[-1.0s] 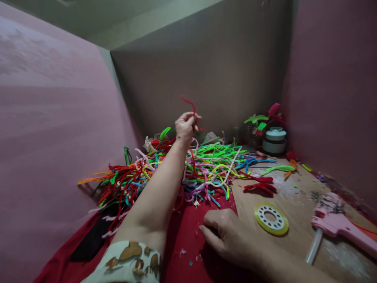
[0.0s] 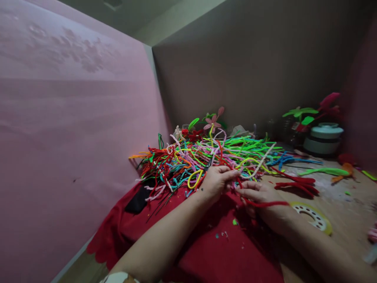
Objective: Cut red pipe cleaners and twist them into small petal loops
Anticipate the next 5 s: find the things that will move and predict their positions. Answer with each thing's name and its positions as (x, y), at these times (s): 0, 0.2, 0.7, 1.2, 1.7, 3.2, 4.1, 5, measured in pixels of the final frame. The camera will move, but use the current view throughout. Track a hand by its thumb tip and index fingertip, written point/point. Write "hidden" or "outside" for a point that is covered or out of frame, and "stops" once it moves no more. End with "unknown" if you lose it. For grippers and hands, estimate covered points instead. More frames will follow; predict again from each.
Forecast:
red pipe cleaner: (244, 198) (246, 198) (248, 208) (269, 234) (261, 241) (260, 234) (260, 233) (262, 238)
orange and yellow handled scissors: (199, 176) (199, 176) (199, 176) (199, 176) (199, 176) (220, 183) (222, 187) (216, 177)
left hand: (241, 171)/(235, 179) (231, 164)/(227, 170) (235, 170)/(232, 176) (239, 172)/(237, 182) (241, 182)/(235, 192) (217, 187)/(226, 177) (215, 189)/(223, 180) (220, 186)/(218, 183)
right hand: (235, 189)/(241, 194) (236, 190)/(243, 195) (238, 187)/(237, 188) (244, 186)/(242, 190) (240, 187)/(241, 192) (243, 180)/(245, 184) (244, 186)/(245, 187) (243, 185)/(239, 185)

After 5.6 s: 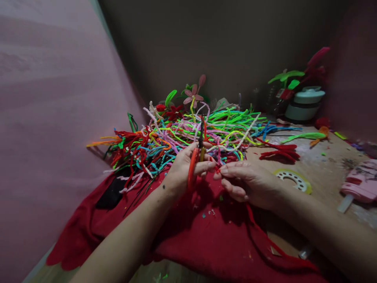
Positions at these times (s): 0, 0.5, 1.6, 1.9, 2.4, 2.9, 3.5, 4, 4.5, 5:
red pipe cleaner: (250, 214) (247, 208) (264, 192) (263, 194) (265, 196) (257, 205) (230, 182) (212, 162) (213, 161) (228, 140)
orange and yellow handled scissors: (199, 153) (197, 155) (209, 164) (210, 165) (210, 166) (200, 154) (179, 145) (162, 143) (193, 152) (196, 162)
left hand: (217, 163)/(211, 148) (216, 161)/(207, 151) (205, 169)/(209, 157) (205, 169)/(209, 161) (206, 171)/(209, 167) (219, 162)/(212, 148) (198, 150)/(189, 138) (177, 141)/(171, 137) (209, 154)/(205, 150) (209, 164)/(206, 153)
right hand: (221, 173)/(220, 178) (217, 175)/(219, 178) (232, 153)/(234, 158) (231, 154)/(232, 158) (230, 155)/(232, 157) (219, 168)/(224, 174) (218, 177)/(215, 182) (219, 177)/(216, 181) (218, 176)/(216, 182) (229, 158)/(222, 163)

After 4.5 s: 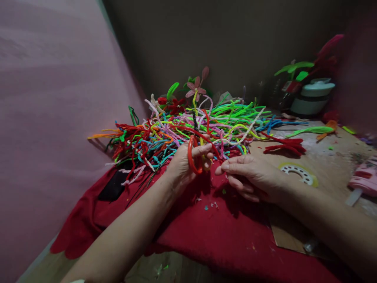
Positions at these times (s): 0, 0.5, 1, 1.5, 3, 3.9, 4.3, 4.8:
red pipe cleaner: (217, 153) (233, 131) (225, 137) (214, 155) (223, 157) (219, 157) (218, 161) (217, 157)
orange and yellow handled scissors: (196, 144) (199, 154) (204, 155) hidden (186, 156) stops
left hand: (213, 146)/(208, 142) (213, 156)/(209, 146) (207, 155)/(203, 149) (202, 137)/(205, 141) (214, 144)/(221, 147) (211, 140)/(216, 142) (219, 151)/(219, 148) (223, 153)/(220, 154)
right hand: (222, 168)/(219, 175) (233, 149)/(226, 154) (232, 147)/(224, 151) (221, 160)/(218, 169) (228, 153)/(222, 159) (226, 156)/(232, 166) (224, 166)/(224, 174) (220, 165)/(220, 174)

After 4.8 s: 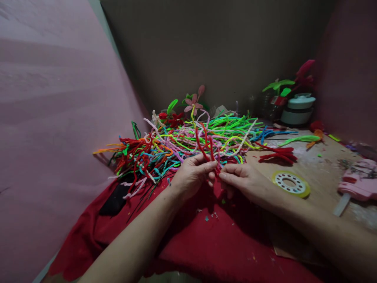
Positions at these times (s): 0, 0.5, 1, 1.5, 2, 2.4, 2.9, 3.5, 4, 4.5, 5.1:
red pipe cleaner: (214, 167) (216, 164) (217, 165) (215, 164) (212, 160) (211, 159) (212, 159) (224, 159) (228, 157) (221, 158) (219, 162)
left hand: (219, 164)/(217, 164) (217, 160)/(216, 160) (215, 158)/(210, 158) (216, 160)/(212, 160) (223, 161)/(218, 170) (220, 159)/(214, 166) (223, 161)/(216, 167) (222, 159)/(218, 165) (234, 176)/(232, 185) (226, 166)/(224, 166) (223, 163)/(218, 171)
right hand: (218, 175)/(219, 184) (223, 172)/(229, 171) (224, 175)/(228, 170) (221, 171)/(222, 179) (217, 171)/(226, 181) (218, 176)/(225, 181) (217, 172)/(220, 181) (222, 166)/(226, 171) (225, 162)/(227, 168) (221, 168)/(228, 175) (223, 174)/(226, 178)

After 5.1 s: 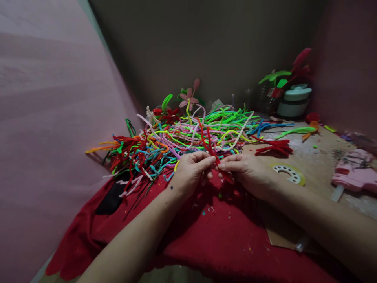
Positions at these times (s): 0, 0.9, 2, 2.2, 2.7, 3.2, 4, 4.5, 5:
red pipe cleaner: (214, 156) (214, 155) (216, 162) (217, 166) (216, 156) (213, 160) (214, 164) stops
left hand: (218, 157)/(214, 166) (216, 163)/(222, 161) (215, 161)/(212, 160) (216, 164)/(216, 163) (218, 162)/(214, 169) (214, 162)/(210, 170) (217, 166)/(212, 169) (217, 160)/(213, 162) (217, 157)/(213, 163)
right hand: (218, 168)/(221, 173) (219, 169)/(224, 176) (221, 163)/(220, 170) (219, 166)/(220, 172) (223, 165)/(222, 173) (218, 163)/(214, 166) (216, 169)/(215, 178) (213, 171)/(214, 180) (215, 170)/(219, 181)

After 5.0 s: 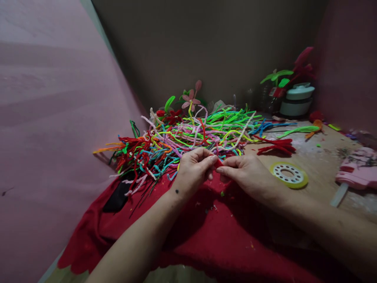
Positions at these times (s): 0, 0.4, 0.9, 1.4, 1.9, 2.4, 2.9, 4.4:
red pipe cleaner: (217, 164) (222, 173) (231, 152) (231, 152) (228, 156) (226, 157) (231, 151) (228, 156)
left hand: (219, 156)/(215, 162) (225, 161)/(217, 165) (234, 167)/(228, 175) (231, 165)/(227, 169) (227, 168)/(227, 172) (231, 170)/(229, 170) (220, 154)/(219, 156) (224, 169)/(226, 159)
right hand: (217, 169)/(221, 180) (215, 171)/(216, 178) (223, 154)/(224, 157) (223, 156)/(225, 155) (221, 159)/(224, 158) (222, 161)/(223, 164) (225, 152)/(228, 156) (223, 158)/(223, 160)

